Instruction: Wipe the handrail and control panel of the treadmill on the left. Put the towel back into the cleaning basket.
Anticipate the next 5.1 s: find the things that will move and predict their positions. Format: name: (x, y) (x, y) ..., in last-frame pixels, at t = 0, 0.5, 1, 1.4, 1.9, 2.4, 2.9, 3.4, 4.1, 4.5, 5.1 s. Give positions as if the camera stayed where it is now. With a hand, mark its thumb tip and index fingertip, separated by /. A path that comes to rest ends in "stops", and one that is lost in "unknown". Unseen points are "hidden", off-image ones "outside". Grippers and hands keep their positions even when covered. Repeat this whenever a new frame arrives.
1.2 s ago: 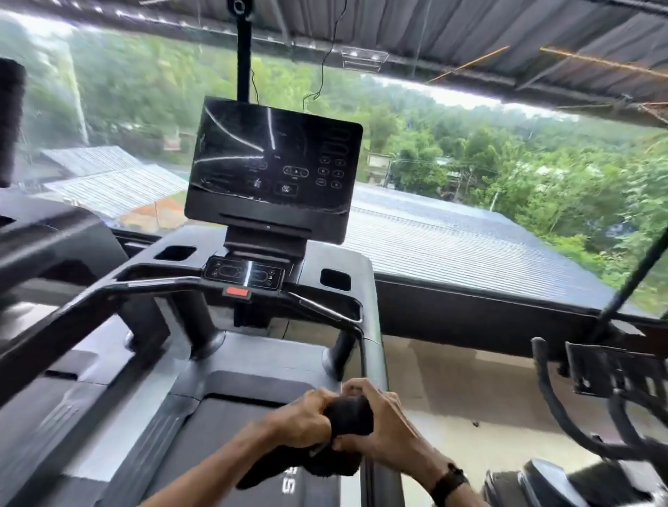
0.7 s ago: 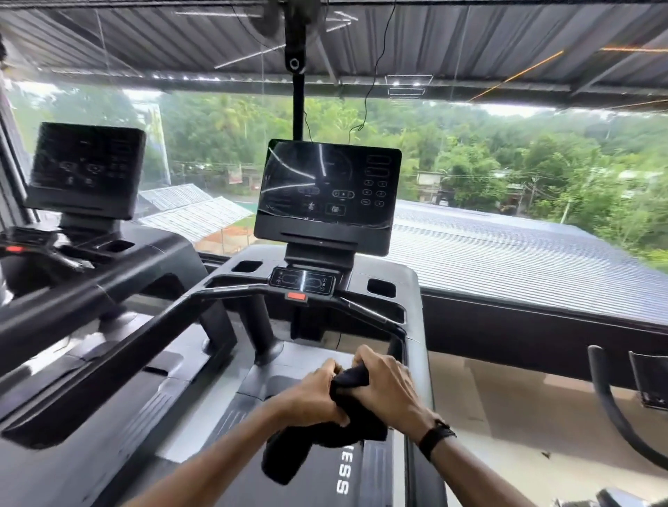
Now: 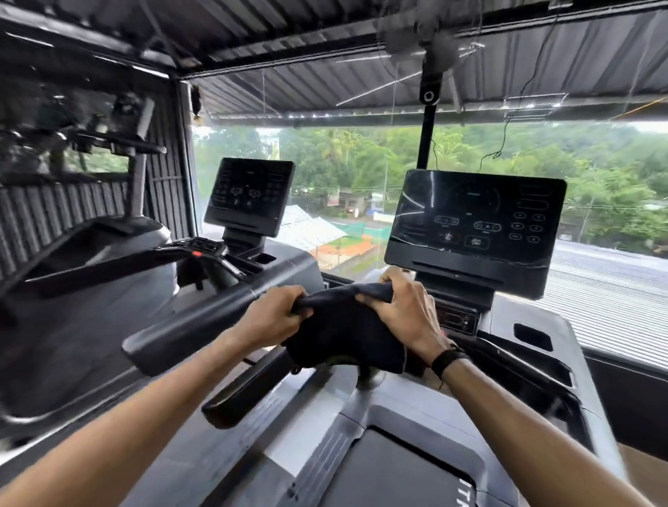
black and green towel: (342, 329) (232, 336) (167, 327) (148, 318) (114, 298) (117, 284) (110, 253) (12, 345) hidden hidden hidden
left hand: (307, 310)/(305, 312) (198, 317)/(183, 327) (145, 306)/(119, 309) (119, 301)/(96, 307) (86, 271)/(59, 283) (88, 258)/(69, 268) (72, 231)/(51, 245) outside unknown
right hand: (356, 294)/(381, 286) (243, 304)/(267, 295) (188, 304)/(211, 294) (166, 292)/(187, 281) (132, 273)/(156, 265) (135, 258)/(158, 251) (122, 226)/(148, 216) outside/(23, 298) unknown

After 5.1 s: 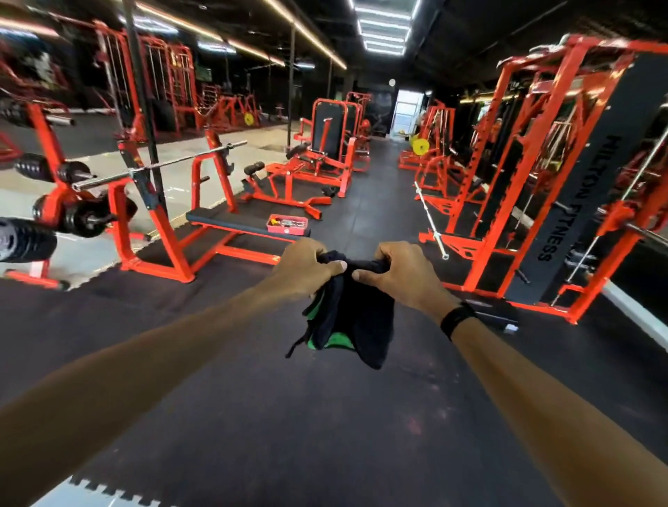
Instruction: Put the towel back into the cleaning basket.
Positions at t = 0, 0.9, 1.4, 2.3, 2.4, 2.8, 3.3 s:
black and green towel: (352, 312) (317, 216) (299, 183) (310, 164) (309, 168) (300, 181) (294, 199)
left hand: (339, 261)/(317, 272) (304, 200)/(299, 199) (286, 168)/(284, 168) (298, 158)/(296, 158) (297, 162)/(296, 161) (290, 177)/(288, 175) (284, 197)/(283, 197)
right hand: (350, 271)/(379, 273) (326, 206)/(336, 207) (306, 172)/(313, 170) (315, 157)/(320, 156) (314, 162)/(319, 161) (306, 179)/(310, 177) (302, 199)/(304, 198)

